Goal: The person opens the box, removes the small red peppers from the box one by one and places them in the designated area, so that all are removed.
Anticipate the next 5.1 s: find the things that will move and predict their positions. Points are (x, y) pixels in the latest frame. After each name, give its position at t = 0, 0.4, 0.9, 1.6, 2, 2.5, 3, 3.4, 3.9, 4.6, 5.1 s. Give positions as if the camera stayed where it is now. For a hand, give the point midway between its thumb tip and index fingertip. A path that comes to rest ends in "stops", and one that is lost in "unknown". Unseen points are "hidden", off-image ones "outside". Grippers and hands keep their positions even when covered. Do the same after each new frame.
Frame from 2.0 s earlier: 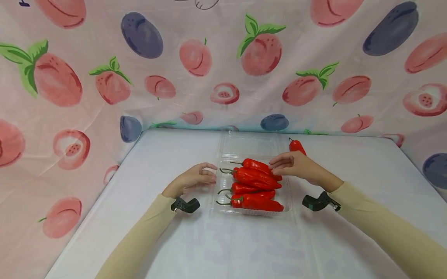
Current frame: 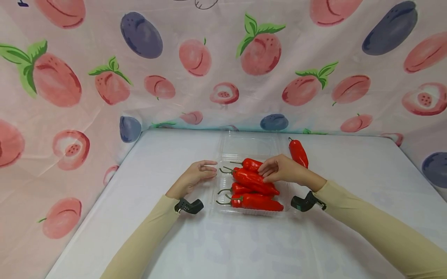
red pepper: (253, 179) (253, 180) (253, 180) (252, 184) (252, 184) (253, 184) (256, 179) (260, 173) (270, 164) (287, 154) (298, 149)
right hand: (261, 176) (260, 178) (260, 180) (257, 184) (258, 184) (259, 184) (260, 179) (265, 173) (275, 166) (291, 154) (303, 148)

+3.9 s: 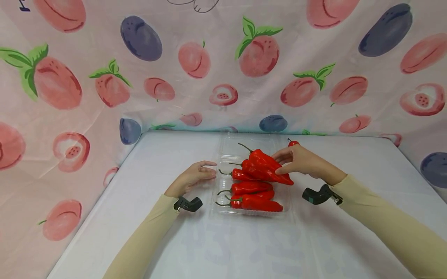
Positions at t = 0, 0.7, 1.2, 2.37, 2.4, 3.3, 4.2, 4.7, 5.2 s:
red pepper: (269, 165) (285, 154) (297, 150) (314, 149) (314, 149) (315, 152) (314, 154) stops
right hand: (274, 166) (290, 155) (302, 149) (318, 148) (318, 148) (320, 150) (319, 154) stops

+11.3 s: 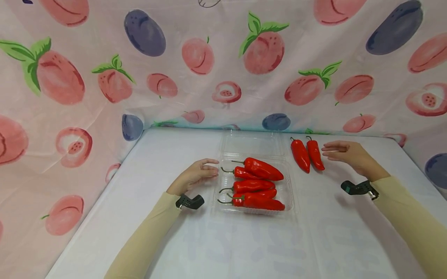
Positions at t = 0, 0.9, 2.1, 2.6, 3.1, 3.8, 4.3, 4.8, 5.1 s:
right hand: (323, 149) (302, 154) (274, 160) (269, 161) (265, 163) (264, 166) (265, 169) stops

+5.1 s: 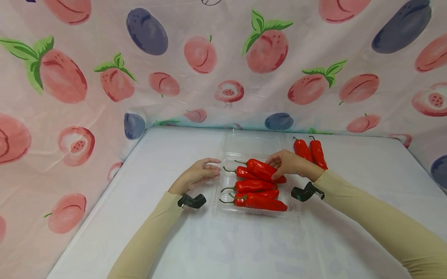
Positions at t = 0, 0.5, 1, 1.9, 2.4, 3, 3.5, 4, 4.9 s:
red pepper: (265, 170) (265, 170) (265, 169) (270, 161) (280, 155) (291, 151) (302, 145) (316, 142) (329, 145)
right hand: (268, 172) (269, 171) (269, 170) (275, 162) (284, 157) (295, 151) (308, 146) (321, 144) unknown

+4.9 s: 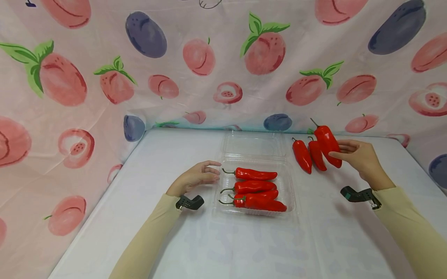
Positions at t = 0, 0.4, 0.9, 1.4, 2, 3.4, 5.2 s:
red pepper: (327, 146) (332, 147) (334, 149) (335, 151) (334, 152) (332, 156) (331, 156)

